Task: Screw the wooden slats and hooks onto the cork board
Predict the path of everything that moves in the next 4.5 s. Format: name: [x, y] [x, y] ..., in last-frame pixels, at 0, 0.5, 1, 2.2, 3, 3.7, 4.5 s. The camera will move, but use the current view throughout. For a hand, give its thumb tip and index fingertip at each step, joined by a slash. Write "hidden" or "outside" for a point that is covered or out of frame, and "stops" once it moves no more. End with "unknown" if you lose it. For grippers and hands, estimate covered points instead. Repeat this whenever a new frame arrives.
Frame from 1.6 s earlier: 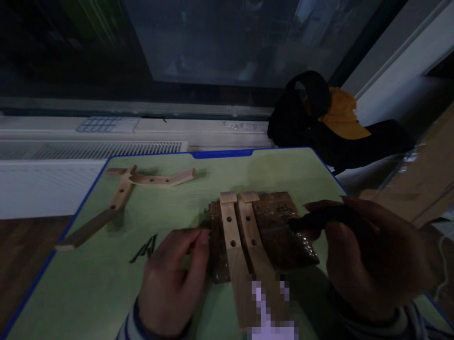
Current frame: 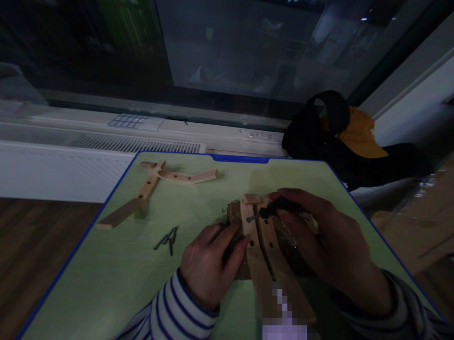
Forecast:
black-handled screwdriver: [275, 207] [270, 208] [269, 208] [293, 222] [273, 237] [281, 240] [301, 209]
right hand: [281, 216]/[275, 195] [274, 219]/[268, 196] [272, 219]/[269, 197] [294, 232]/[296, 203] [282, 250]/[273, 225] [290, 252]/[287, 226] [301, 220]/[305, 194]

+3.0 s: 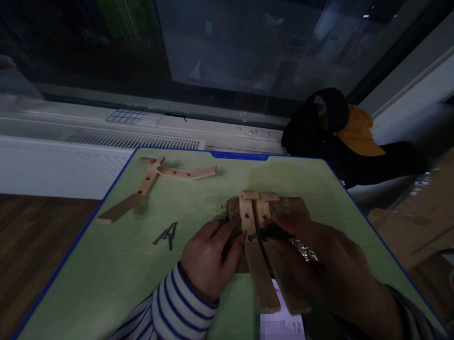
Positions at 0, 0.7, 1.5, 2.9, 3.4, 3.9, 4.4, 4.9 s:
black-handled screwdriver: [271, 231] [281, 235] [301, 205] [316, 220] [308, 229] [305, 234] [305, 235] [315, 236]
right hand: [280, 244]/[272, 220] [287, 246]/[285, 220] [299, 215]/[303, 190] [311, 228]/[321, 198] [306, 241]/[312, 215] [303, 248]/[308, 220] [301, 248]/[309, 218] [306, 245]/[309, 219]

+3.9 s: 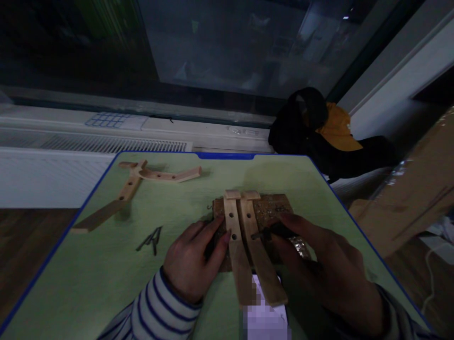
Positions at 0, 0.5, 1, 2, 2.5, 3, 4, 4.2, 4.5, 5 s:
black-handled screwdriver: [278, 229] [279, 230] [294, 234] [343, 260] [348, 262] stops
cork board with two hooks attached: [255, 231] [255, 232] [252, 229] [254, 226] [255, 227] [254, 221] [259, 222] stops
left hand: [224, 236]/[223, 218] [225, 235]/[223, 217] [223, 233]/[223, 216] [216, 259]/[210, 227] [213, 260]/[216, 233] [216, 260]/[218, 233] [135, 209]/[143, 207] [129, 191]/[138, 188] [164, 200]/[171, 193] [170, 203]/[177, 194]
right hand: [280, 242]/[279, 215] [279, 242]/[281, 213] [282, 240]/[282, 214] [339, 266]/[331, 249] [295, 262]/[290, 233] [292, 251]/[293, 226] [266, 199]/[252, 189] [230, 182]/[226, 169] unknown

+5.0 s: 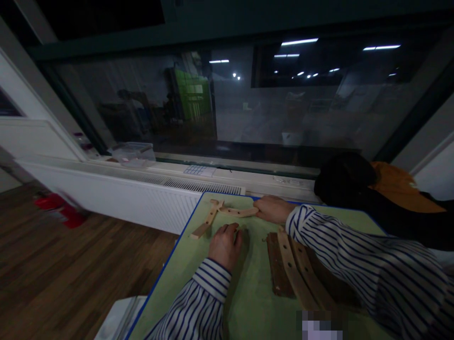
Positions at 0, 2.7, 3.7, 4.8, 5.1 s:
curved wooden hook: [237, 212] [330, 215] [329, 223] [343, 232] [341, 237]
left hand: [238, 232]/[241, 226] [291, 209]/[291, 216] [283, 217]/[280, 199] [278, 287]/[279, 252] [275, 284]/[276, 252]

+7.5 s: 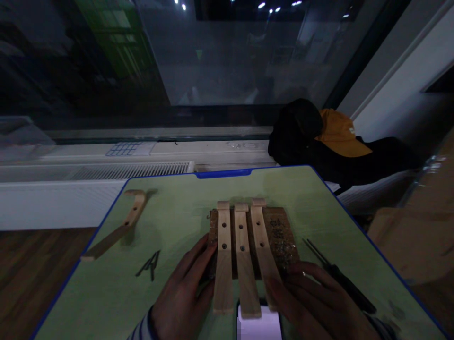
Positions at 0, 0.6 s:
left hand: [207, 275]/[216, 242] [199, 266]/[210, 240]
right hand: [304, 308]/[270, 291] [283, 298]/[259, 285]

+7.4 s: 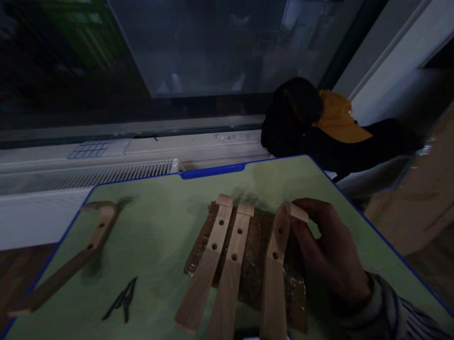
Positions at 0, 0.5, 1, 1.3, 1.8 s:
curved wooden hook: [275, 257] [281, 259] [291, 268] [292, 270] [293, 273]

